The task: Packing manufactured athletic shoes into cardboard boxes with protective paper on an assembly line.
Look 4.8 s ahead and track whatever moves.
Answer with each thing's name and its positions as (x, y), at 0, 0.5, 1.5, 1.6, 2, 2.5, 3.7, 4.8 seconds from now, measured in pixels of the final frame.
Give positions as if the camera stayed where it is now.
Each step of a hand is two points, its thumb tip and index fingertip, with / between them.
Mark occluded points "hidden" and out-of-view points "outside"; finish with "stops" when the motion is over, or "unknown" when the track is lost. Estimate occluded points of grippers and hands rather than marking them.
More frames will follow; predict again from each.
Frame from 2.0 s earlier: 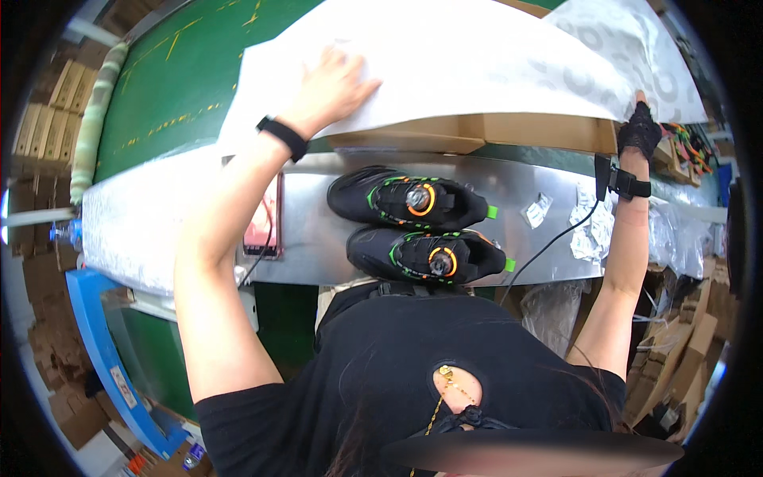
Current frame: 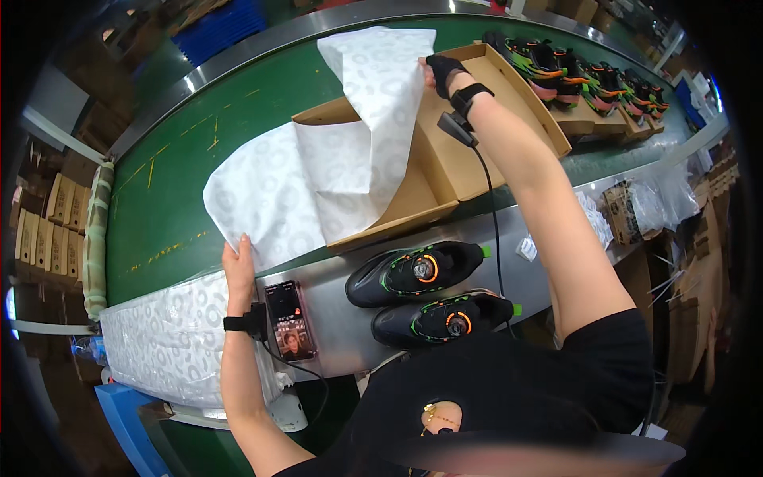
white patterned tissue sheet: (340, 161) (425, 121) (389, 136) (395, 116) (390, 124) (398, 142) (420, 132) hidden
brown cardboard shoebox: (411, 191) (411, 191) (411, 191) (411, 191) (411, 191) (411, 191) (357, 179) (342, 166)
black sneaker with green and orange trim: (441, 321) (441, 321) (353, 182) (359, 137) (340, 218) (351, 227) hidden hidden
black sneaker with green and orange trim: (414, 273) (414, 273) (414, 273) (414, 273) (414, 273) (414, 273) (343, 148) hidden
left hand: (243, 235)/(244, 229) (283, 218)/(286, 215) (231, 239)/(228, 238) (224, 233)/(221, 231) (353, 166)/(343, 151) (375, 204)/(361, 185) (315, 131)/(340, 142) (298, 191)/(300, 197)
right hand: (418, 53)/(425, 62) (582, 131)/(583, 122) (407, 185)/(406, 156) (382, 132)/(390, 132) (360, 212)/(354, 198) (483, 240)/(478, 217) (437, 236)/(430, 218) (416, 183)/(397, 163)

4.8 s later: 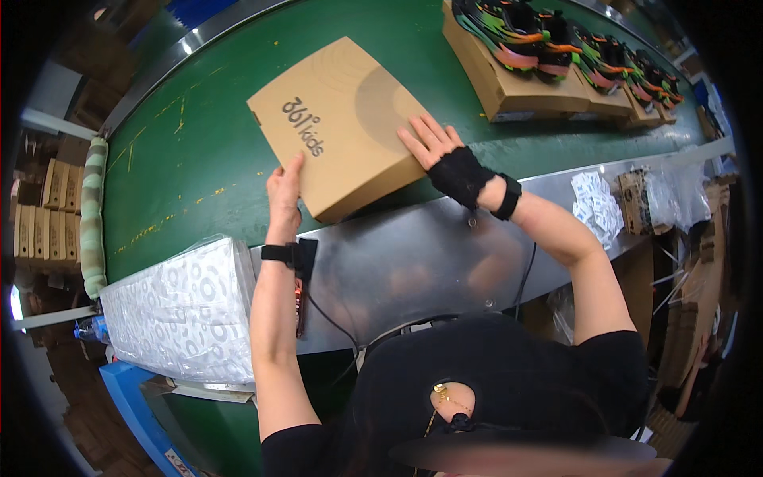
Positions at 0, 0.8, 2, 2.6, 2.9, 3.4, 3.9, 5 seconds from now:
brown cardboard shoebox: (346, 129) (430, 151) (212, 442) (212, 442) hidden hidden hidden hidden
smartphone in pink case: (299, 304) (299, 304) (286, 291) (290, 295) stops
brown cardboard shoebox: (513, 83) (513, 83) (513, 83) (513, 83) (499, 99) (537, 146) (537, 146) (492, 84)
black sneaker with green and orange trim: (498, 30) (498, 30) (498, 30) (498, 30) (498, 30) (498, 30) (462, 66) (433, 295)
black sneaker with green and orange trim: (552, 45) (552, 45) (552, 45) (552, 45) (552, 45) (529, 79) (499, 49) (432, 237)
small white desiccant packet: hidden hidden hidden (505, 118) (495, 130) hidden hidden hidden
left hand: (298, 154)/(300, 161) (346, 170)/(354, 162) (293, 332)/(252, 314) (326, 311)/(272, 311) (321, 307)/(271, 307) (295, 301)/(252, 302) (293, 301)/(255, 295) (437, 196)/(403, 144)
right hand: (426, 150)/(407, 128) (483, 198)/(470, 175) (522, 190)/(524, 192) (500, 93)/(500, 106) (495, 105)/(495, 117) (529, 69)/(540, 73) (500, 88)/(510, 77) (477, 156)/(486, 109)

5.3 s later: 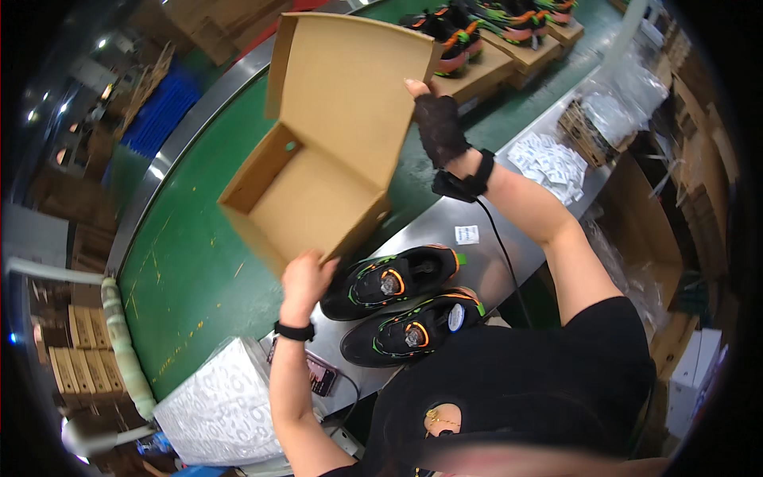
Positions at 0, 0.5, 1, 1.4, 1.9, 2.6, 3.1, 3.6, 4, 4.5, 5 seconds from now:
brown cardboard shoebox: (308, 203) (321, 187) (370, 136) (346, 178) (327, 213) (330, 202) (321, 207) (352, 218) stops
small white desiccant packet: hidden hidden hidden (360, 195) (315, 238) stops
white patterned tissue sheet: hidden hidden hidden hidden (226, 413) (229, 410) (228, 419) (186, 361) (254, 261) (254, 258) (285, 209)
left hand: (336, 261)/(319, 255) (312, 251)/(302, 255) (378, 191)/(364, 200) (362, 245)/(351, 243) (249, 401)/(231, 401) (229, 421)/(227, 421) (219, 432)/(218, 432) (123, 369)/(127, 343) (269, 243)/(216, 198) (184, 265)/(191, 259) (216, 335)/(213, 333)
right hand: (408, 88)/(406, 83) (459, 132)/(460, 134) (531, 83)/(528, 85) (385, 194)/(369, 171) (382, 232)/(359, 237) (384, 227)/(359, 232) (381, 232)/(355, 237) (340, 330)/(296, 297) (270, 231)/(275, 213) (274, 218)/(273, 199) (413, 42)/(414, 45)

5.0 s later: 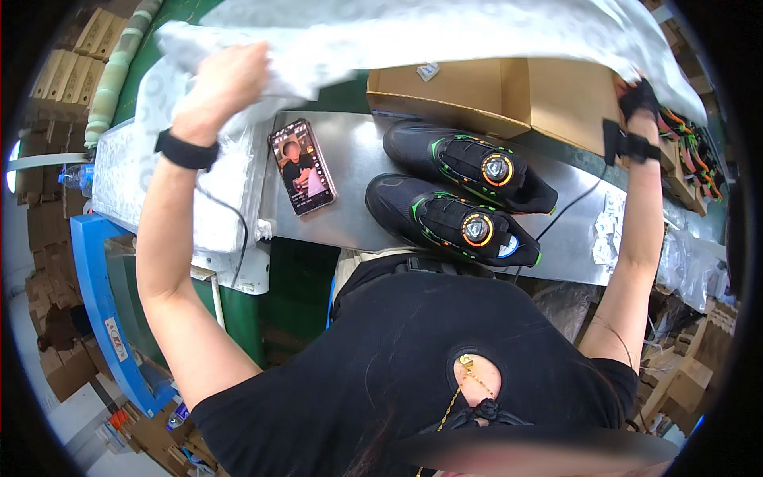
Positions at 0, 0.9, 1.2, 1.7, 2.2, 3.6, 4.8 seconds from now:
brown cardboard shoebox: (451, 95) (451, 95) (451, 95) (451, 95) (451, 95) (451, 95) (489, 51)
black sneaker with green and orange trim: (453, 222) (453, 222) (447, 220) (462, 116) (435, 58) (415, 89) hidden
white patterned tissue sheet: (441, 30) (502, 60) (517, 63) (525, 60) (532, 39) (497, 59) hidden
white patterned tissue sheet: (167, 119) (255, 45) stops
left hand: (262, 63)/(259, 61) (320, 31)/(315, 55) (357, 45)/(368, 69) (342, 66)/(347, 66) (437, 25)/(429, 7) (461, 198)/(486, 150) (426, 16)/(423, 41)
right hand: (629, 66)/(628, 67) (681, 186)/(693, 193) (515, 247)/(522, 241) (543, 183)/(535, 166) (442, 81)/(446, 74) (517, 185)/(509, 150) (521, 107)/(511, 79)

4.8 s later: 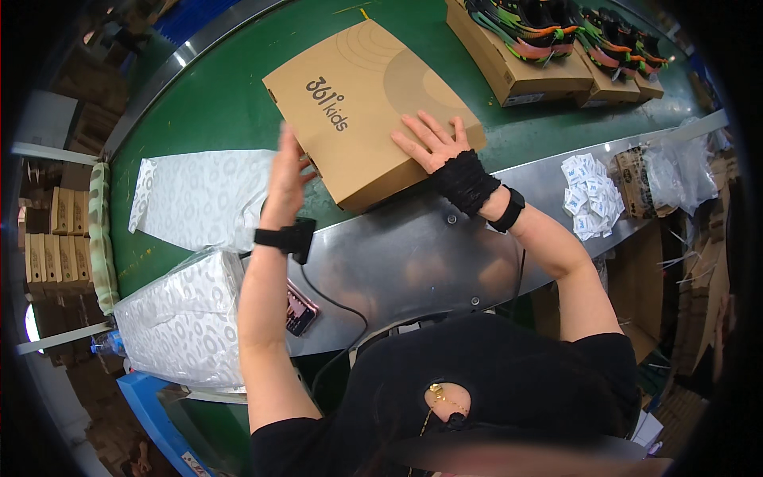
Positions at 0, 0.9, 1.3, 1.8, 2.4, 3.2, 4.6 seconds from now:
brown cardboard shoebox: (370, 113) (338, 192) (162, 390) (204, 443) (204, 443) hidden hidden
white patterned tissue sheet: (203, 197) (203, 197) (203, 197) (203, 197) (203, 197) (186, 198) (240, 186)
brown cardboard shoebox: (525, 69) (525, 69) (525, 69) (525, 69) (467, 65) (415, 178) (496, 110)
left hand: (292, 128)/(311, 142) (259, 204)/(292, 188) (188, 431)/(186, 398) (285, 320)/(269, 314) (218, 242)/(175, 232) (220, 188)/(219, 190) (325, 162)/(322, 163)
right hand: (423, 152)/(398, 134) (498, 176)/(507, 129) (500, 229)/(495, 211) (532, 121)/(520, 112) (516, 63)/(525, 77) (505, 170)/(491, 161) (476, 180)/(472, 152)

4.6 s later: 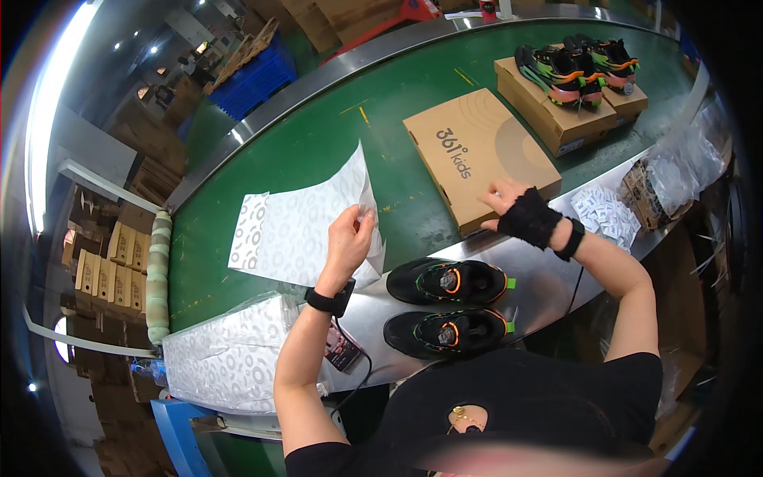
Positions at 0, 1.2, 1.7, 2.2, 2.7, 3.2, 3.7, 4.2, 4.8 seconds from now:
small white desiccant packet: hidden (554, 148) (480, 173) (393, 206) (393, 206) (393, 206) hidden hidden hidden
white patterned tissue sheet: (304, 233) (310, 244) (345, 178) (451, 96) (457, 136) (443, 148) (445, 156) (421, 154) (431, 162)
brown cardboard shoebox: (479, 157) (392, 215) stops
black sneaker with green and orange trim: (446, 333) (446, 333) (446, 333) (446, 333) (446, 333) (446, 333) (393, 291) (366, 208) hidden
left hand: (369, 216)/(368, 218) (374, 200)/(371, 212) (410, 100)/(416, 96) (358, 213)/(326, 203) (335, 189)/(316, 183) (327, 234)/(335, 231) (314, 258)/(318, 260) (334, 223)/(336, 224) (409, 217)/(399, 190)
right hand: (490, 223)/(483, 200) (537, 134)/(541, 108) (430, 166)/(426, 153) (584, 79)/(594, 77) (599, 96)/(608, 88) (500, 312)/(493, 298) (460, 320)/(470, 303) (372, 225)/(380, 227) (480, 129)/(434, 172)

